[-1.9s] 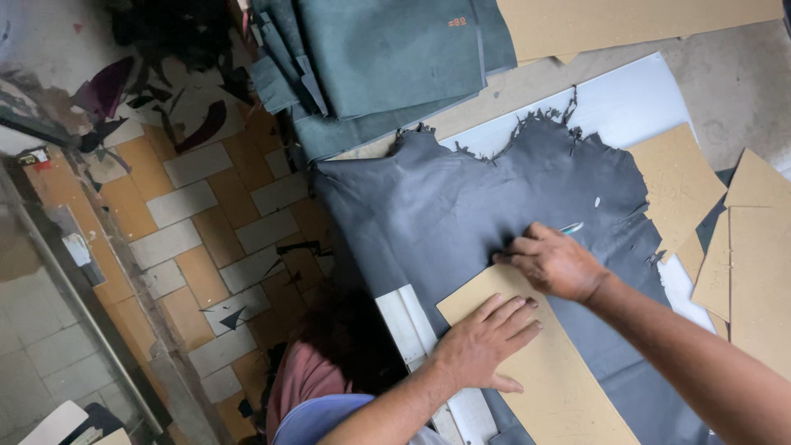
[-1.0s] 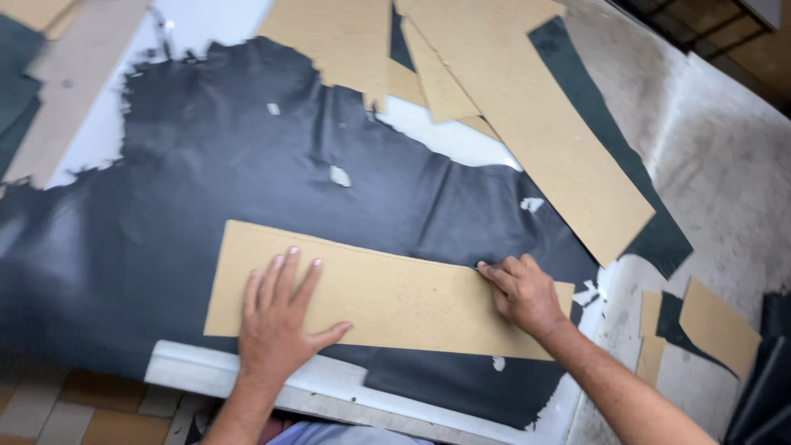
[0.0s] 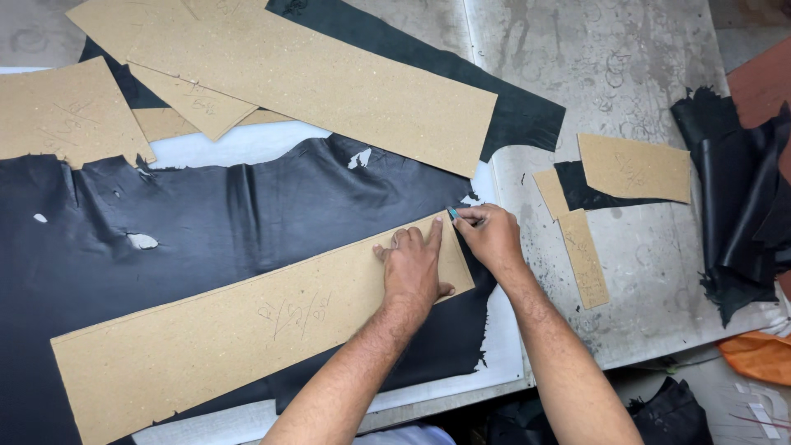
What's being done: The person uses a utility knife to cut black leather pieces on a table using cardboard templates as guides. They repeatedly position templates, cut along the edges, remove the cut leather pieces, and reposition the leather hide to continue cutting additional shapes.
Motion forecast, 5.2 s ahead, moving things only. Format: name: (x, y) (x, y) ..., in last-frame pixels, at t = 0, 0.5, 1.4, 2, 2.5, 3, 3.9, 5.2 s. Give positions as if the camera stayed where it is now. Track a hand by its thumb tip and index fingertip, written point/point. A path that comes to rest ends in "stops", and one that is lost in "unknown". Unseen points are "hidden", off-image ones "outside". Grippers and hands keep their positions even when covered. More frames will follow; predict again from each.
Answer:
teal utility knife: (455, 214) (508, 344) (152, 434) (213, 405) (293, 372) (370, 340) (209, 423) (465, 366)
long rectangular cardboard template: (272, 324) (269, 323) (318, 296) (318, 299) (290, 314) (310, 300) (309, 303) (96, 217)
left hand: (452, 295)/(436, 220) (452, 295)/(437, 217) (135, 396)/(167, 329) (151, 364)/(194, 310) (116, 408)/(179, 326) (112, 394)/(162, 327) (163, 379)/(136, 340) outside
right hand: (457, 222)/(457, 212) (502, 340)/(501, 328) (157, 437)/(143, 425) (154, 435)/(147, 425) (437, 313)/(417, 308) (378, 343)/(373, 329) (200, 422)/(193, 406) (448, 363)/(455, 348)

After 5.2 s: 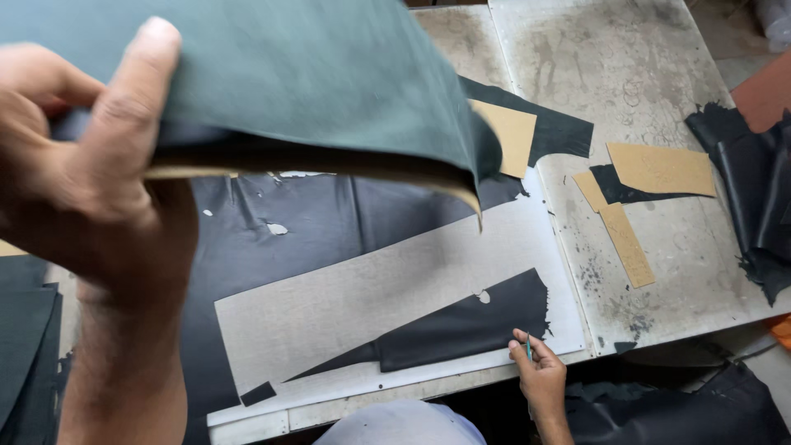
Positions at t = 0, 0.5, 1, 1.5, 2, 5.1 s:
teal utility knife: (529, 347) (543, 312) (544, 288) (522, 271) (524, 276) hidden
long rectangular cardboard template: (321, 171) (537, 141) stops
long rectangular leather panel: (309, 80) (449, 122) stops
tapered black leather offcut: (457, 328) (460, 327) (451, 300) (438, 280) (433, 285) hidden
left hand: (185, 123)/(141, 54) (439, 265)/(431, 230) (370, 333)/(350, 342) (338, 302)/(303, 330) (329, 298)/(304, 333) (67, 202)/(26, 167)
right hand: (513, 345)/(517, 333) (525, 314)/(534, 305) (515, 288)/(520, 276) (497, 274)/(505, 260) (499, 278)/(507, 259) unknown

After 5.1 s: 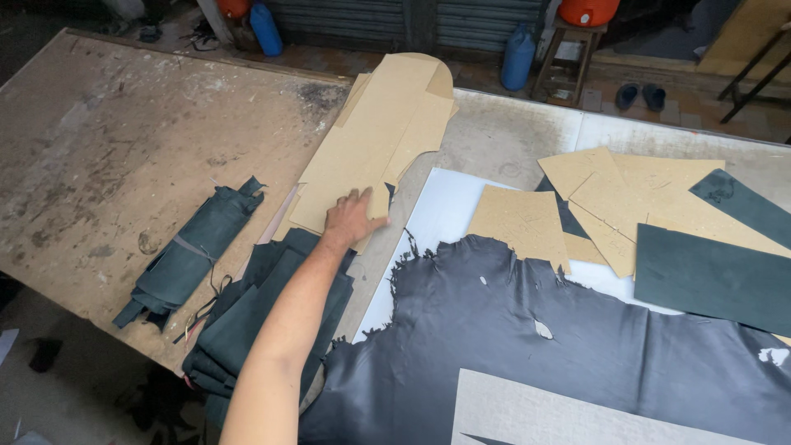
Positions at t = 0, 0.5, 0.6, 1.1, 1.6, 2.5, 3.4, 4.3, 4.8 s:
teal utility knife: hidden hidden hidden outside outside outside outside (680, 417) outside
small rounded-corner cardboard template: hidden hidden hidden hidden (539, 377) outside outside outside outside
small dark green leather piece: hidden hidden hidden (399, 214) (480, 398) (445, 299) stops
left hand: (378, 217)/(368, 183) (406, 200)/(394, 174) (407, 189)/(392, 174) (387, 163)/(398, 134) (481, 328)/(489, 306) outside outside outside outside

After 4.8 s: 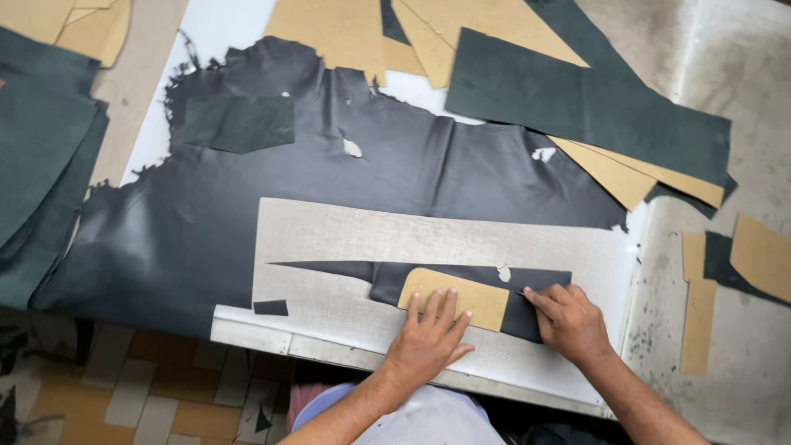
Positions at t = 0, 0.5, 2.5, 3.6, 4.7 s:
teal utility knife: (525, 293) (509, 310) hidden (574, 336) (585, 346)
large black leather hide: (321, 164) (321, 164) (321, 164) (284, 190) (290, 206)
small rounded-corner cardboard template: (455, 298) (446, 296) outside outside outside
left hand: (468, 348)/(466, 313) (458, 324)/(489, 296) (200, 6)/outside (157, 167)/(136, 169) (398, 252)/(373, 189)
right hand: (534, 304)/(526, 290) (503, 314)/(508, 304) (518, 300)/(521, 305) (545, 317)/(564, 311) (568, 317)/(579, 308)

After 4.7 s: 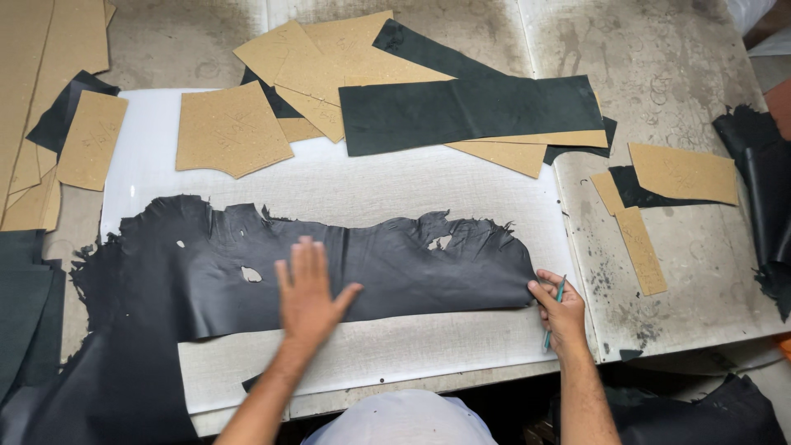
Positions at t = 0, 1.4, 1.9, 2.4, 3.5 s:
teal utility knife: (556, 304) (588, 306) (590, 306) (571, 312) (575, 311)
narrow curved cardboard template: (299, 129) (292, 130) (287, 131) (294, 130) (300, 146)
left hand: (360, 287)/(317, 242) (301, 140)/(276, 123) (300, 143)/(260, 117) (328, 153)/(287, 114) (369, 168)/(337, 132)
right hand: (531, 285)/(539, 273) (566, 269)/(562, 280) (567, 272)/(556, 287) (566, 288)/(566, 282) (565, 286)/(565, 283)

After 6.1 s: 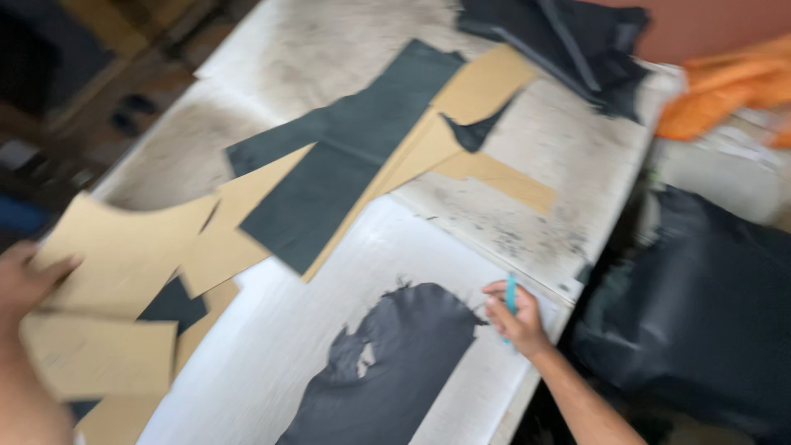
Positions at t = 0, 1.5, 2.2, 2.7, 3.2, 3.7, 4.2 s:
teal utility knife: (510, 304) (438, 344) (315, 356) (448, 337) (464, 359) (478, 348) (460, 345)
wide cardboard template with concave curve: (124, 253) outside outside outside outside outside outside
left hand: (71, 244)/(38, 241) (384, 438)/(342, 413) (404, 403)/(356, 383) outside/(294, 430) outside outside outside
right hand: (491, 299)/(486, 291) (429, 360)/(425, 339) (308, 376)/(316, 362) (432, 350)/(423, 333) (447, 369)/(441, 352) (460, 360)/(451, 338) (449, 359)/(437, 341)

